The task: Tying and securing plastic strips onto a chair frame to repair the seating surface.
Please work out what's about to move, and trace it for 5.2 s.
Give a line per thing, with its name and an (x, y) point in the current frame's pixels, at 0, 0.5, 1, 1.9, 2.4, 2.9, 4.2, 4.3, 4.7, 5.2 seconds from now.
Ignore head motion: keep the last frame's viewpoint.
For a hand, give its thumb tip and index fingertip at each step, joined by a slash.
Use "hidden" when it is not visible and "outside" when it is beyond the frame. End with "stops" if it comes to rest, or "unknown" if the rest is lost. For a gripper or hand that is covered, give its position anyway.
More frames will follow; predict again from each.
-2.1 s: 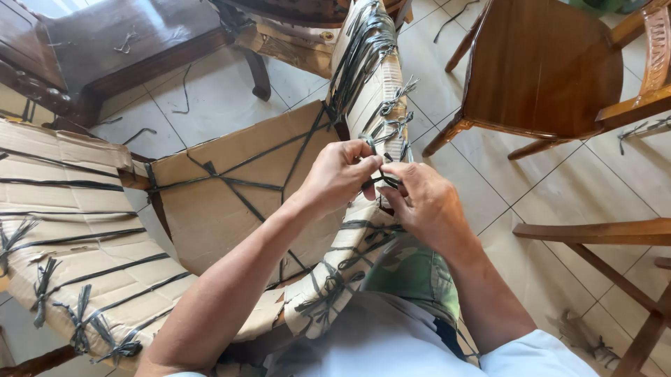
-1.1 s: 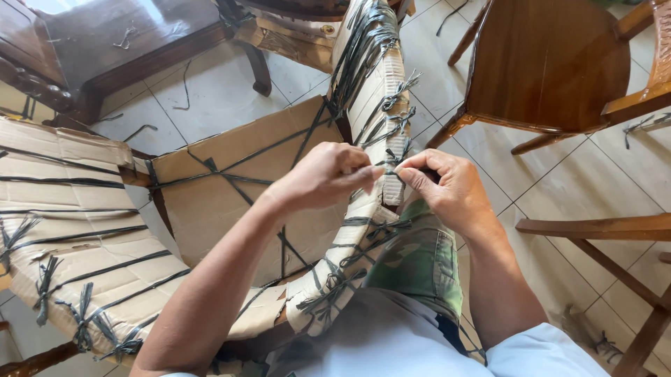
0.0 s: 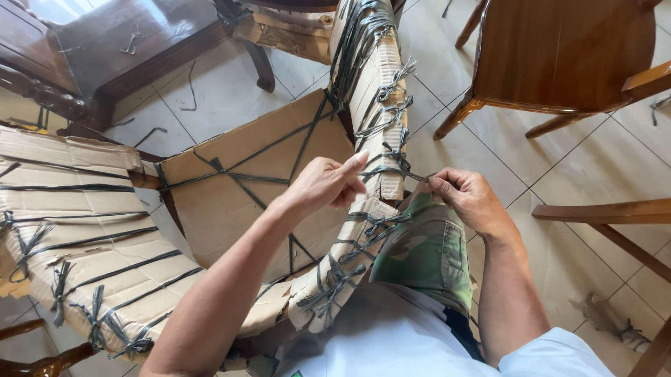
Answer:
black plastic strip: (390, 172) (389, 166) (409, 177) (392, 183) (394, 187) (397, 176) (377, 172) (377, 173) (391, 176) (383, 180)
left hand: (367, 160)/(362, 192) (368, 145)/(375, 153) (401, 170)/(408, 167) (393, 163)/(400, 166) (383, 180)/(389, 169) (395, 170)/(395, 170) (332, 168)/(332, 152) (335, 154)/(338, 149) (372, 171)/(372, 172) (357, 180)/(356, 185)
right hand: (432, 181)/(428, 192) (442, 183)/(437, 192) (451, 166)/(445, 176) (419, 212)/(420, 222) (416, 210)/(415, 219) (396, 173)/(383, 154) (417, 186)/(410, 186) (417, 185)/(410, 185) (418, 175)/(413, 173) (412, 174)/(408, 176)

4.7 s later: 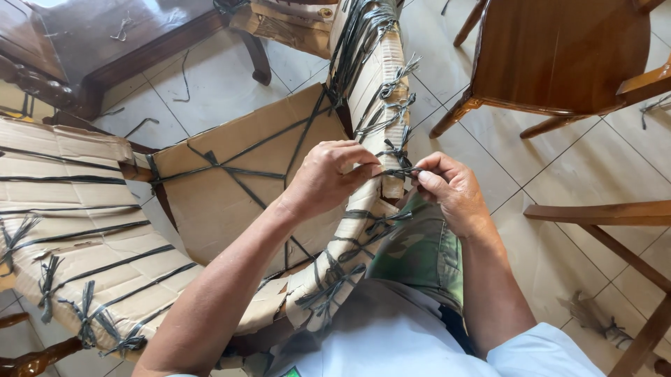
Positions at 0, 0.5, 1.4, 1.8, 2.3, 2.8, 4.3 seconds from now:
black plastic strip: (394, 173) (387, 176) (383, 177) (383, 179) (387, 176) (384, 180) (382, 181)
left hand: (377, 167)/(377, 168) (361, 175)/(359, 181) (354, 164)/(349, 171) (356, 170)/(350, 171) (371, 188)/(362, 180) (366, 186)/(360, 189) (347, 191)/(347, 190)
right hand: (421, 172)/(416, 170) (416, 171)/(412, 173) (417, 168)/(420, 190) (419, 168)/(422, 189) (412, 171)/(408, 183) (410, 173)/(411, 188) (424, 174)/(423, 182)

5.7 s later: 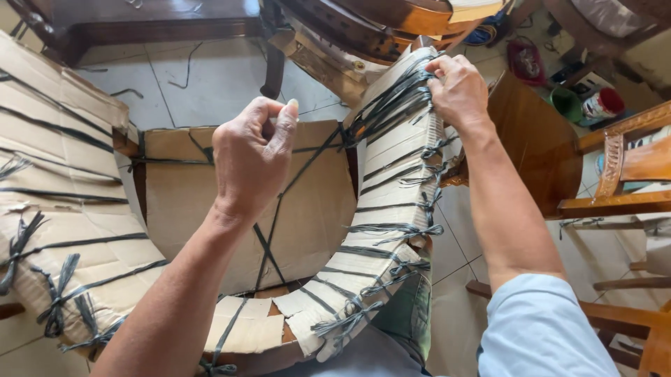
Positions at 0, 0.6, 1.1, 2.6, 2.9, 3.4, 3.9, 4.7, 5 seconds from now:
bundle of black plastic strips: (404, 96) (394, 99) (388, 96) (407, 97) (408, 130) (375, 224) (366, 226) (365, 228) (399, 235)
left hand: (292, 108)/(293, 125) (287, 105)/(286, 122) (284, 106)/(281, 125) (284, 110)/(280, 127) (288, 115)/(282, 131) (295, 123)/(291, 134) (307, 133)/(304, 140) (330, 154)/(322, 156) (393, 229)/(397, 182)
right hand: (436, 81)/(428, 72) (438, 67)/(439, 71) (413, 98)/(417, 51) (434, 93)/(442, 97) (432, 140)/(438, 137) (392, 242)/(387, 206) (396, 235)/(384, 201) (401, 219)/(395, 213) (427, 216)/(415, 203)

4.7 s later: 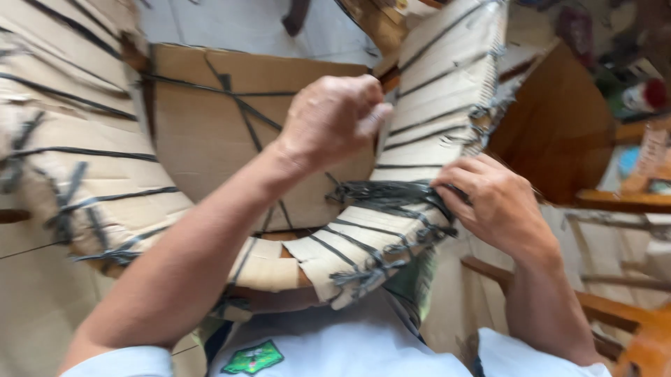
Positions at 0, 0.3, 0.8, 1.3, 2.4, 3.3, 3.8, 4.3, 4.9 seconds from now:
bundle of black plastic strips: (404, 196) (444, 208) (414, 237) stops
black plastic strip: hidden (449, 181) (366, 0) outside (322, 65) (305, 168) (310, 173) (308, 174) (311, 169)
left hand: (382, 108)/(373, 109) (439, 201)/(449, 151) outside outside (279, 61)/(274, 90) (310, 48)/(320, 91) (325, 76)/(323, 90) (326, 99)/(325, 93) (324, 92)/(324, 92)
right hand: (443, 192)/(437, 185) (474, 193)/(464, 177) (488, 45)/(482, 44) outside (361, 26)/(358, 72) (326, 67)/(314, 34) (316, 89)/(311, 80) (327, 75)/(331, 95) (326, 79)/(332, 101)

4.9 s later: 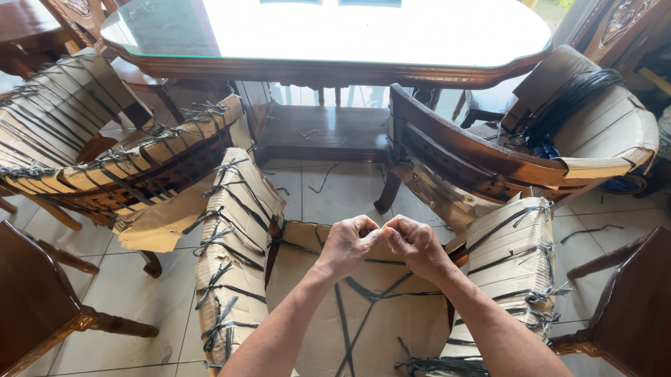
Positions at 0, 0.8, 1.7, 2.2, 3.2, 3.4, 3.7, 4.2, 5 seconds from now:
black plastic strip: (367, 292) (368, 294) (370, 297) (368, 296) (364, 298) (362, 297) (361, 297) (360, 297) (362, 306)
right hand: (382, 229)/(386, 243) (387, 225)/(393, 247) (386, 228)/(389, 237) (388, 229)/(389, 233) (389, 235)/(393, 235) (388, 235)/(392, 235) (390, 235)/(393, 235) (390, 236)/(394, 236) (396, 234)/(398, 237)

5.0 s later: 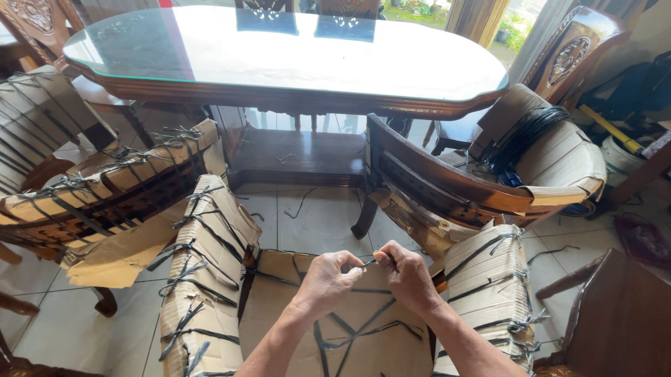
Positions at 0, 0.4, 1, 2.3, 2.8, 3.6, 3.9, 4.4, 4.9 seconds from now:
black plastic strip: (346, 335) (342, 344) (338, 348) (344, 352) (337, 351) (334, 350) stops
right hand: (378, 258)/(380, 261) (380, 260)/(384, 264) (379, 258)/(384, 265) (382, 253)/(389, 268) (380, 252)/(392, 266) (382, 245)/(382, 264) (381, 247)/(381, 257) (378, 247)/(381, 257) (384, 242)/(383, 260)

